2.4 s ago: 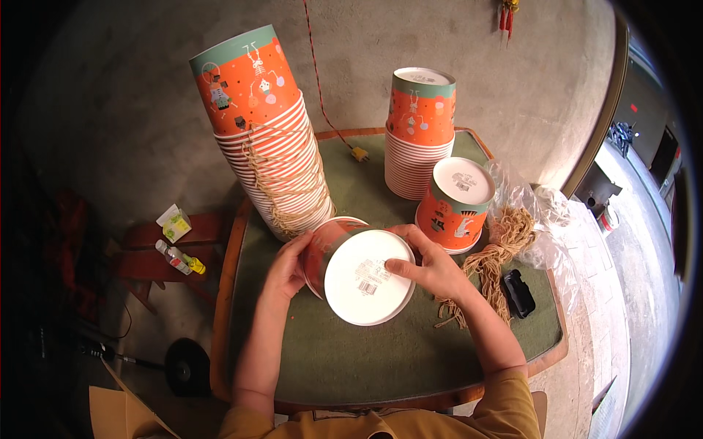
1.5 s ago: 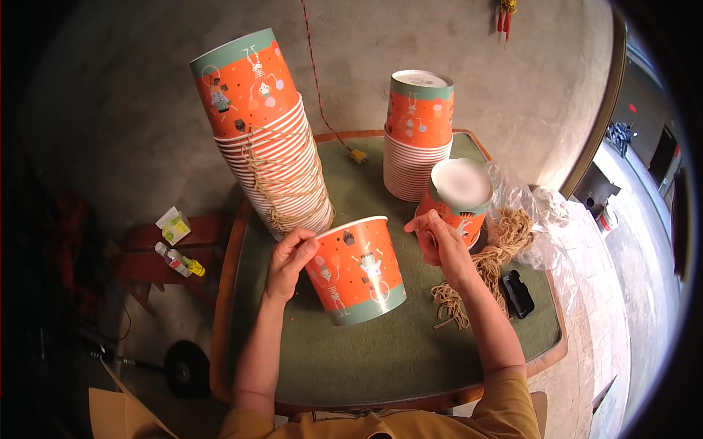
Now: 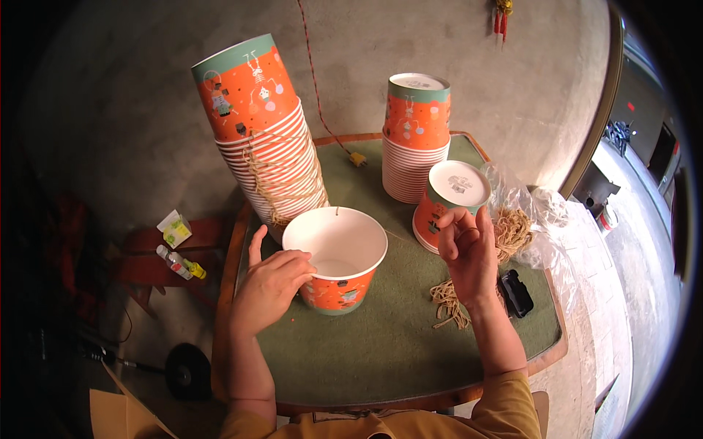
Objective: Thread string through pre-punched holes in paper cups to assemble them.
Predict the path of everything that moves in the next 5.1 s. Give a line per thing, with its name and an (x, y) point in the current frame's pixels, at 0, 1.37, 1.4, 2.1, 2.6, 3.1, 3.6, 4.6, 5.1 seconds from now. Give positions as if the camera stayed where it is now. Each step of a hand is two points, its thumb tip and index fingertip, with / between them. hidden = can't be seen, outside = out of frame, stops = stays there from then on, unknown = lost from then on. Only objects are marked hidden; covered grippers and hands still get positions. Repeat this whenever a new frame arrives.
single piece of tan string: (337, 211) (382, 294) (382, 294) (390, 322) (368, 299) (372, 309) (393, 274) (376, 326) (378, 315)
left hand: (310, 277)/(309, 274) (404, 315)/(386, 291) (403, 314)/(385, 290) (395, 306)/(382, 289) (389, 316)/(384, 305) (343, 327)/(343, 329) (382, 345)/(373, 316) (350, 346)/(352, 346) (341, 339)/(337, 339)
right hand: (488, 205)/(443, 223) (425, 238)/(367, 264) (426, 236)/(368, 263) (424, 240)/(373, 267) (378, 268)/(382, 276) (378, 271)/(388, 270) (361, 318)/(366, 312) (383, 314)/(383, 293) outside/(384, 434)

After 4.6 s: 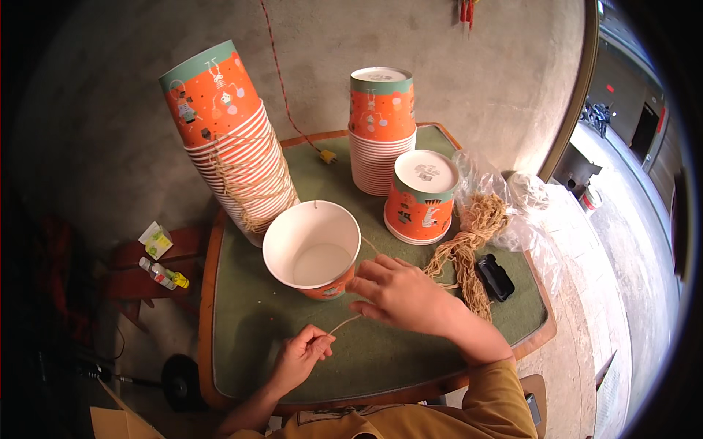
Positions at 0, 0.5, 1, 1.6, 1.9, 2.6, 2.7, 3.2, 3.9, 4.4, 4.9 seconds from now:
single piece of tan string: (351, 318) (352, 308) (352, 308) (352, 308) (352, 308) (352, 308) (348, 306) (336, 289) (332, 260) (333, 274) (331, 275)
left hand: (330, 341)/(332, 341) (319, 334)/(315, 334) (341, 327)/(359, 318) (337, 330)/(349, 329) (336, 328)/(345, 328) (371, 360)/(372, 339) (371, 362)/(372, 348) (332, 292)/(327, 286) (315, 254)/(311, 248) (333, 274)/(338, 289) (331, 275)/(328, 280)
right hand: (356, 306)/(354, 285) outside/(365, 426) outside (361, 428)/(370, 410) (348, 407)/(356, 393) (383, 315)/(381, 307) (379, 319)/(376, 312) (347, 283)/(326, 277) (345, 264)/(348, 263) (343, 281)/(344, 275) (343, 280)/(345, 275)

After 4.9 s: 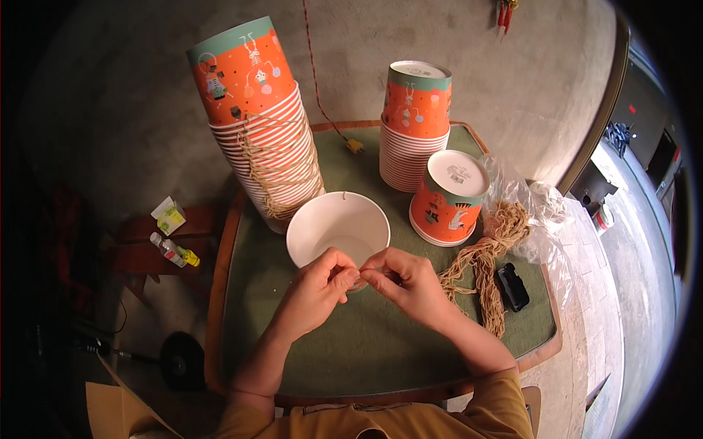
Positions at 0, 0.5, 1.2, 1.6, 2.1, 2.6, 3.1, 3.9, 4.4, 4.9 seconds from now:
orange paper cup with green band: (338, 236) (338, 236) (323, 243) (326, 242) (328, 244) (318, 254) (321, 264) (322, 262) (326, 259) (330, 260)
single piece of tan string: (360, 273) (366, 275) (360, 261) (369, 259) (370, 262) (371, 272) (385, 277) (333, 244) stops
left hand: (355, 271)/(351, 275) (323, 274)/(317, 260) (351, 272)/(348, 252) (351, 275)/(351, 254) (352, 277)/(355, 255) (349, 275)/(349, 276) (366, 288)/(358, 283) (360, 274)/(359, 274) (363, 276)/(361, 274) (369, 280)/(368, 277)
right hand: (368, 277)/(369, 272) (370, 274)/(373, 272) (368, 273)/(377, 268) (370, 269)/(378, 263) (371, 269)/(379, 264) (364, 278)/(374, 272) (374, 274)/(384, 278) (371, 272)/(372, 278) (370, 279)/(366, 277) (380, 285)/(377, 283)

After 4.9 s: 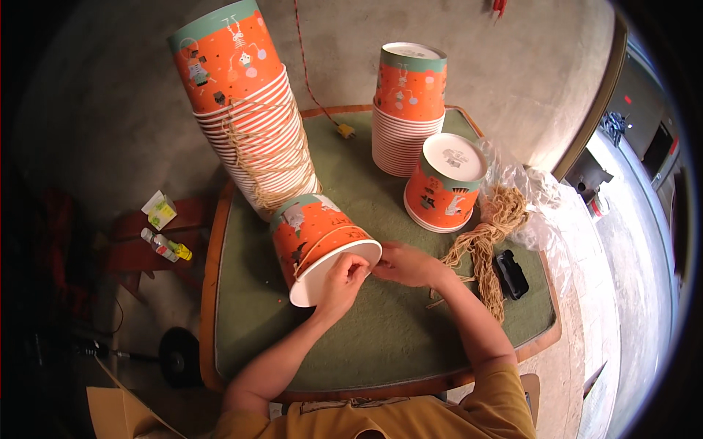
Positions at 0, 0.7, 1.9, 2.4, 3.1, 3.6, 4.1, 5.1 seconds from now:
orange paper cup with green band: (323, 248) (331, 242) (336, 235) (336, 233) (337, 234) (338, 233) (337, 234) (333, 236)
single piece of tan string: (327, 234) (347, 247) (340, 255) (338, 249) (343, 253) stops
right hand: (376, 274)/(373, 271) (394, 276)/(388, 248) (367, 263)/(373, 258) (368, 262)/(366, 256) (382, 278)/(380, 266) (379, 284)/(378, 273) (383, 283)/(377, 269) (377, 276)/(373, 261)

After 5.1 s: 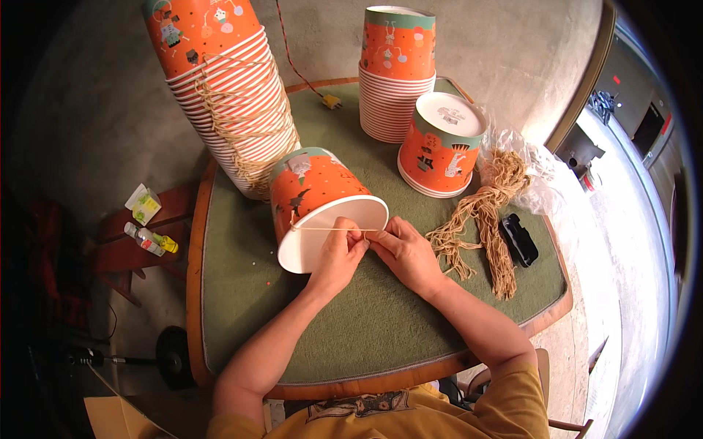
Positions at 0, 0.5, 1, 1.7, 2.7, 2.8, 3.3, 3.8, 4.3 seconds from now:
left hand: (364, 241)/(354, 234) (364, 243)/(358, 234) (366, 243)/(363, 241) (357, 230)/(355, 233) (355, 227)/(351, 232) (353, 227)/(349, 232) (356, 222)/(356, 226) (359, 240)/(355, 239) (361, 258)/(357, 251)
right hand: (375, 248)/(369, 232) (375, 250)/(375, 240) (375, 248)/(380, 240) (377, 252)/(381, 243) (383, 248)/(382, 241) (380, 252)/(381, 245) (379, 256)/(381, 248) (376, 265)/(381, 257) (372, 259)/(379, 251)

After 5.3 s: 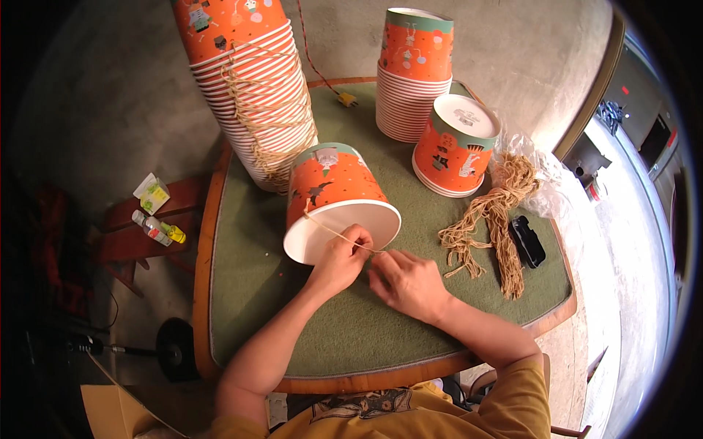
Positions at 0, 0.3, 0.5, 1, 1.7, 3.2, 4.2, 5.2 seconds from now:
single piece of tan string: (344, 237) (342, 237) (341, 235) (347, 227) (345, 227) (361, 217) (332, 228) (336, 227)
left hand: (366, 246)/(365, 243) (365, 246)/(365, 243) (364, 246)/(365, 242) (366, 242)/(365, 242) (361, 245)/(361, 243) (358, 250)/(361, 242) (353, 242)/(350, 242) (346, 255)/(347, 246)
right hand: (377, 275)/(382, 264) (382, 266)/(385, 255) (382, 267)/(384, 252) (385, 259)/(377, 243) (370, 253)/(375, 245) (369, 251)/(375, 247) (365, 255)/(369, 249) (366, 253)/(369, 247)

